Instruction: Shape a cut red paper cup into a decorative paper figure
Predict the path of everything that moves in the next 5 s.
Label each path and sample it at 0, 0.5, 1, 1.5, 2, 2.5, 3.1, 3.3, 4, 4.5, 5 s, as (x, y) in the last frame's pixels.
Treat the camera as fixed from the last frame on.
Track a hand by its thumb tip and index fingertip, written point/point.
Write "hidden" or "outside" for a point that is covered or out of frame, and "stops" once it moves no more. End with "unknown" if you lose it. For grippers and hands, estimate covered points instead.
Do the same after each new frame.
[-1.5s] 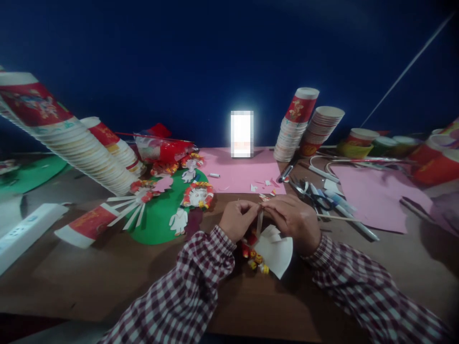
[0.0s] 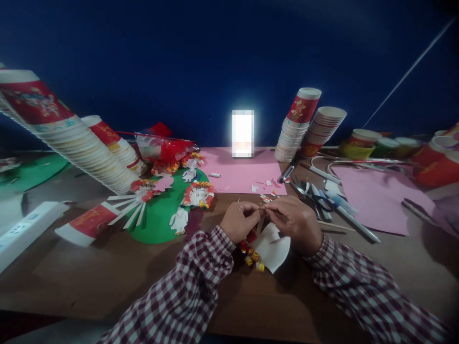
left hand: (265, 211)/(266, 218) (263, 213)/(262, 222) (263, 209)/(261, 222) (262, 208)/(263, 217) (261, 209)/(264, 215) (265, 213)/(268, 213) (266, 212)/(267, 212) (266, 210)/(267, 213) (263, 208)/(263, 209) stops

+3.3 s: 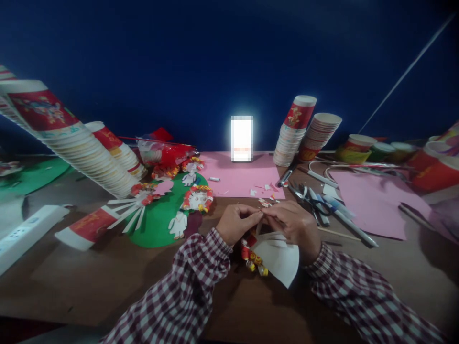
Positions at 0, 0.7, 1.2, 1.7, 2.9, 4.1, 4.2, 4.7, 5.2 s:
left hand: (264, 214)/(265, 217) (261, 212)/(262, 213) (261, 213)/(262, 210) (260, 214)/(260, 211) (260, 209)/(258, 223) (261, 215)/(260, 211) (260, 215)/(258, 209) (263, 217)/(261, 207) (261, 216)/(263, 216)

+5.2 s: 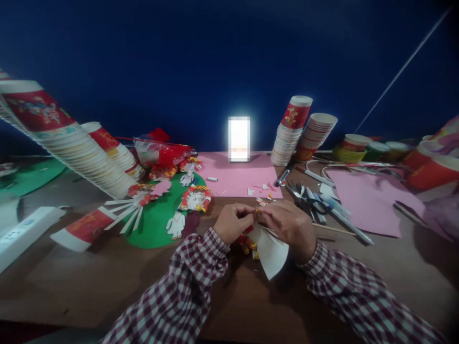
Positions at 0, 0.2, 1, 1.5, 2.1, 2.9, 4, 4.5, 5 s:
cut paper cup with curled strips: (265, 247) (267, 249) (265, 247) (265, 248) (264, 247) (265, 247) (265, 248) (262, 247) (256, 232)
thin wooden stick: (310, 224) (311, 222) (311, 222) (310, 225) (311, 223) (312, 223) (310, 223) (311, 221) (308, 200)
left hand: (259, 216)/(261, 216) (258, 211)/(257, 222) (260, 211)/(260, 215) (260, 213)/(260, 209) (259, 215)/(256, 203) (256, 210)/(256, 224) (257, 212)/(260, 220) (257, 213)/(259, 215) (250, 204)/(252, 202)
right hand: (266, 215)/(259, 210) (265, 216)/(259, 210) (265, 215)/(259, 210) (264, 216)/(259, 208) (263, 217)/(258, 213) (264, 216)/(260, 211) (264, 218)/(258, 213) (263, 218)/(257, 210) (272, 229)/(263, 221)

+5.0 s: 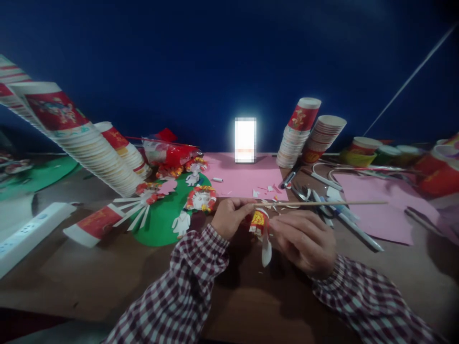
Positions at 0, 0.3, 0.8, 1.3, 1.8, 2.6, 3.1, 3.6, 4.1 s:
cut paper cup with curled strips: (262, 234) (262, 232) (269, 245) (267, 247) (273, 250) (268, 249) (266, 245) (263, 230) (269, 234)
thin wooden stick: (316, 204) (316, 203) (318, 216) (320, 219) (318, 222) (320, 224) (321, 221) (314, 198) (320, 204)
left hand: (256, 206)/(258, 203) (255, 205)/(257, 203) (264, 212)/(266, 208) (266, 213)/(256, 200) (266, 218)/(262, 204) (264, 212)/(263, 221) (262, 212)/(263, 217) (254, 203)/(255, 202) (260, 208)/(258, 202)
right hand: (278, 231)/(270, 222) (276, 230)/(269, 221) (273, 217)/(267, 205) (271, 219)/(264, 209) (272, 218)/(264, 211) (272, 218)/(266, 213) (273, 220)/(266, 206) (281, 226)/(273, 223) (276, 210)/(271, 207)

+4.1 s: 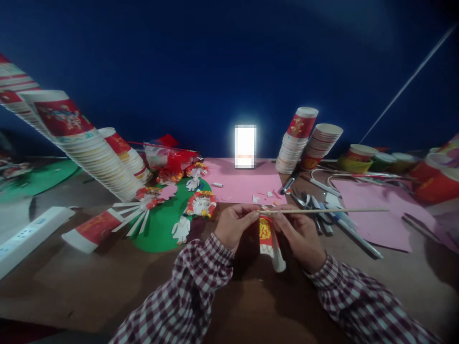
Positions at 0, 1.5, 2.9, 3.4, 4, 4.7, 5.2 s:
cut paper cup with curled strips: (270, 241) (271, 242) (271, 219) (273, 222) (255, 234) (283, 254) (269, 258)
thin wooden stick: (320, 211) (330, 215) (293, 177) (270, 177) (264, 195) (276, 182) (289, 176)
left hand: (261, 214)/(259, 207) (262, 215)/(261, 205) (252, 206)/(252, 206) (262, 213)/(261, 205) (250, 205)/(250, 209) (273, 226)/(271, 221) (268, 218)/(267, 221)
right hand: (276, 216)/(272, 213) (275, 218)/(273, 213) (300, 212)/(277, 201) (280, 216)/(275, 205) (304, 225)/(270, 212) (275, 216)/(276, 221) (295, 201)/(285, 205)

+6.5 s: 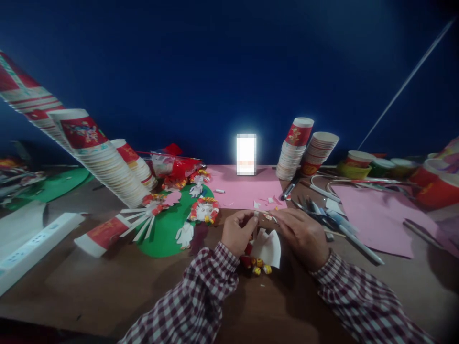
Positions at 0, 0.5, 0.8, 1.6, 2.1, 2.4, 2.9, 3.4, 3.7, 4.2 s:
cut paper cup with curled strips: (264, 251) (264, 252) (264, 254) (267, 259) (267, 264) (267, 259) (273, 268) (272, 271) (271, 271) (268, 265)
thin wooden stick: (301, 226) (307, 225) (308, 225) (315, 238) (314, 238) (316, 238) (315, 238) (313, 242) stops
left hand: (259, 218)/(261, 216) (259, 219)/(262, 216) (259, 217)/(262, 218) (264, 222)/(267, 224) (262, 219)/(266, 231) (263, 220)/(266, 230) (263, 222)/(267, 227) (266, 224)/(269, 228) (266, 226)/(269, 228) (266, 228)/(269, 229)
right hand: (281, 222)/(271, 211) (279, 224)/(268, 214) (278, 224)/(268, 214) (273, 228)/(265, 221) (274, 229)/(266, 222) (274, 229)/(266, 223) (272, 228)/(266, 221) (273, 228)/(266, 225) stops

